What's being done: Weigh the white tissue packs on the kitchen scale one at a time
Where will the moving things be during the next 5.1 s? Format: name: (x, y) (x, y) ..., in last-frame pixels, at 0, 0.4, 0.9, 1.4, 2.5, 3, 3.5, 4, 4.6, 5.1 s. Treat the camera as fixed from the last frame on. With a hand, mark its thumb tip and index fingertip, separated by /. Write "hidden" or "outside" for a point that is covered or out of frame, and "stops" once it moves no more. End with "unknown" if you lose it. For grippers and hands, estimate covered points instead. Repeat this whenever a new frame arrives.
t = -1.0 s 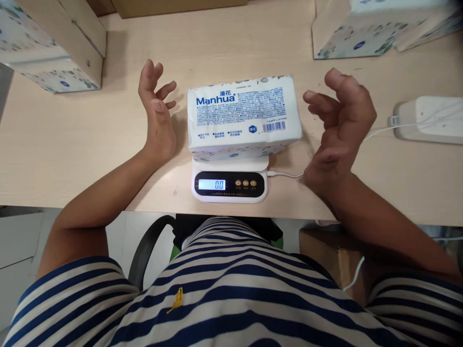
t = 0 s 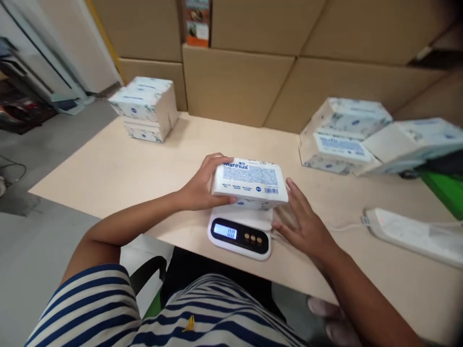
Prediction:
white floral tissue pack: (250, 181) (144, 165) (129, 150) (131, 145) hidden hidden (168, 153) stops
white floral tissue pack: (336, 154) (336, 154) (336, 154) (336, 154) (347, 139) (348, 147) (284, 178) (259, 185) (264, 183) (264, 183)
left hand: (231, 205)/(232, 161) (134, 171)/(136, 145) (130, 163)/(115, 137) (145, 157)/(140, 141) (337, 156)/(334, 128) (326, 160)/(325, 139) (256, 190)/(262, 162) (226, 207)/(228, 155) (232, 212)/(234, 153) (232, 213)/(236, 153)
right hand: (272, 222)/(286, 188) (272, 217)/(286, 189) (273, 216)/(287, 187) (272, 218)/(283, 189) (261, 201)/(275, 171) (276, 202)/(304, 179) (329, 199)/(364, 167) (286, 216)/(293, 176) (292, 223)/(321, 184) (295, 222)/(317, 182)

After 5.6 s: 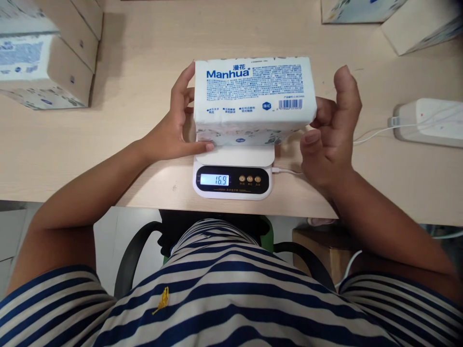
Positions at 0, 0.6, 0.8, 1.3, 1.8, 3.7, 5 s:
white floral tissue pack: (253, 100) (254, 99) (254, 99) (255, 99) (254, 99) hidden outside
left hand: (213, 158)/(204, 59) (213, 158)/(207, 62) (214, 156)/(206, 62) (211, 152)/(201, 62) (149, 111)/(158, 42) unknown
right hand: (298, 151)/(341, 73) (298, 149)/(335, 65) (299, 147)/(335, 62) (301, 140)/(333, 62) (330, 124)/(366, 57) (274, 154)/(271, 118) (265, 138)/(263, 105)

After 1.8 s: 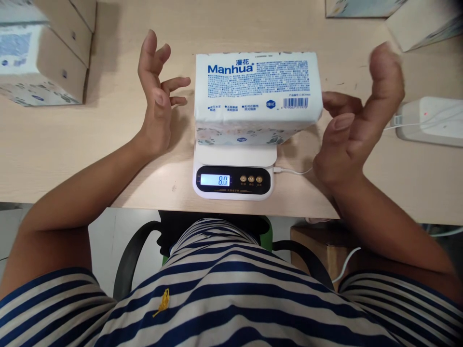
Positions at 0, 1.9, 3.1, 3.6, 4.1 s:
white floral tissue pack: (257, 96) hidden outside outside outside
right hand: (336, 123)/(376, 52) (277, 154)/(274, 117) (268, 137)/(264, 102) (270, 142)/(286, 92) (268, 137)/(295, 83)

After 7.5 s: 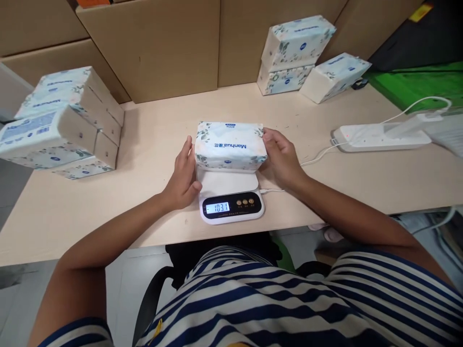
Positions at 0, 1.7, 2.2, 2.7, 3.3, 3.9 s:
white floral tissue pack: (230, 147) (233, 158) (233, 156) (229, 158) (231, 151) (143, 120)
right hand: (262, 135)/(254, 128) (272, 138)/(230, 147) (277, 133)/(238, 145) (276, 140)/(244, 132) (241, 177)/(269, 134) (146, 121)/(154, 97)

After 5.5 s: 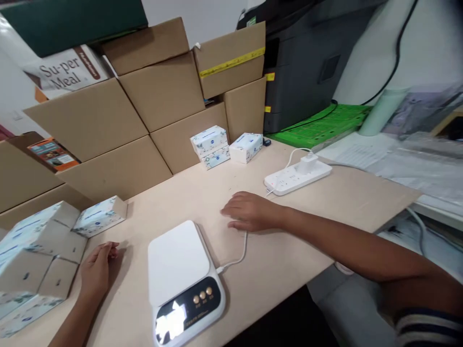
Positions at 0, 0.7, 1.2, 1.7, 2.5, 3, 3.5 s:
white floral tissue pack: (246, 147) (246, 147) (252, 135) (233, 161) (177, 238) (185, 233) (184, 233)
left hand: (113, 241)/(118, 245) (210, 163)/(206, 161) (259, 139)/(247, 133) unknown
right hand: (227, 223)/(222, 213) (222, 268)/(213, 238) (228, 279)/(211, 244) (272, 205)/(238, 197) (247, 200)/(245, 175) (228, 226)/(221, 205) (217, 238)/(203, 219)

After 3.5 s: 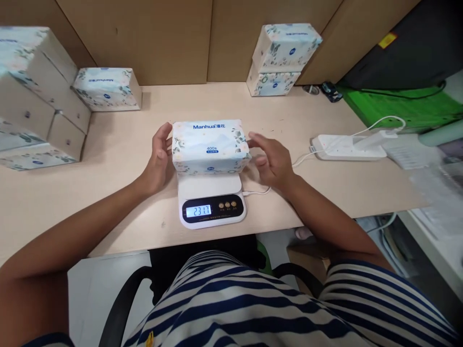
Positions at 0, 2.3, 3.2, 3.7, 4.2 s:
white floral tissue pack: (211, 147) (217, 148) (217, 148) (217, 148) (215, 156)
right hand: (257, 163)/(247, 139) (250, 161)/(250, 167) (257, 148)/(250, 143) (257, 149)/(252, 141) (224, 177)/(209, 125)

